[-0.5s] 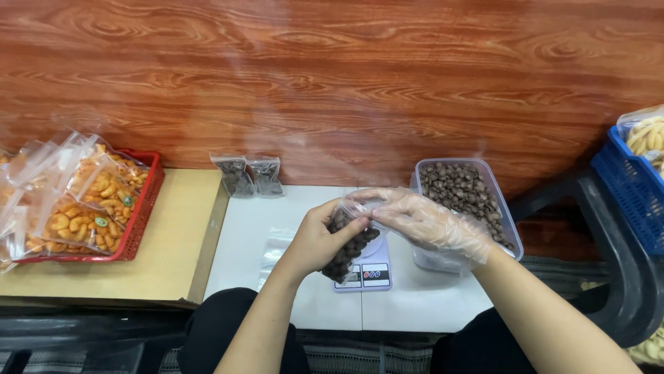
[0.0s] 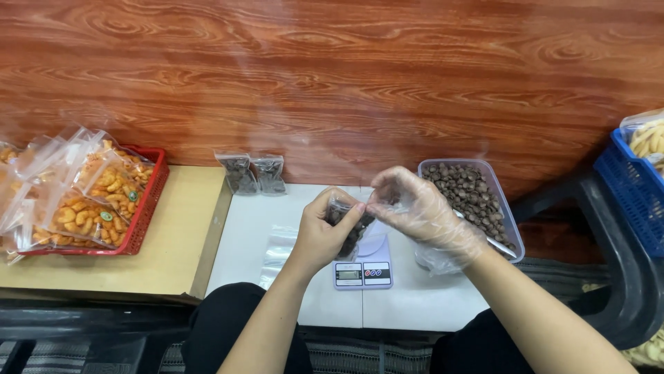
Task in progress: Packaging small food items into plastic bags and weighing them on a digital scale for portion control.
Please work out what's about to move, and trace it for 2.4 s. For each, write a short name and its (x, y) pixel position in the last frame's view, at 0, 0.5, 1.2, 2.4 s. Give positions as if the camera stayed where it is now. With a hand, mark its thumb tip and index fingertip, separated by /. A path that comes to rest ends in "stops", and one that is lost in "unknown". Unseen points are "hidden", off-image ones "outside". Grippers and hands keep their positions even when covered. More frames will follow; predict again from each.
clear plastic bag of chocolate pieces: (349, 229) (371, 279) (402, 275) (413, 261)
left hand: (363, 204)/(359, 209) (371, 232)/(367, 234) (373, 238)/(367, 256) (376, 233)/(371, 250)
right hand: (366, 213)/(366, 191) (371, 232)/(376, 235) (380, 229)/(387, 235) (377, 225)/(385, 238)

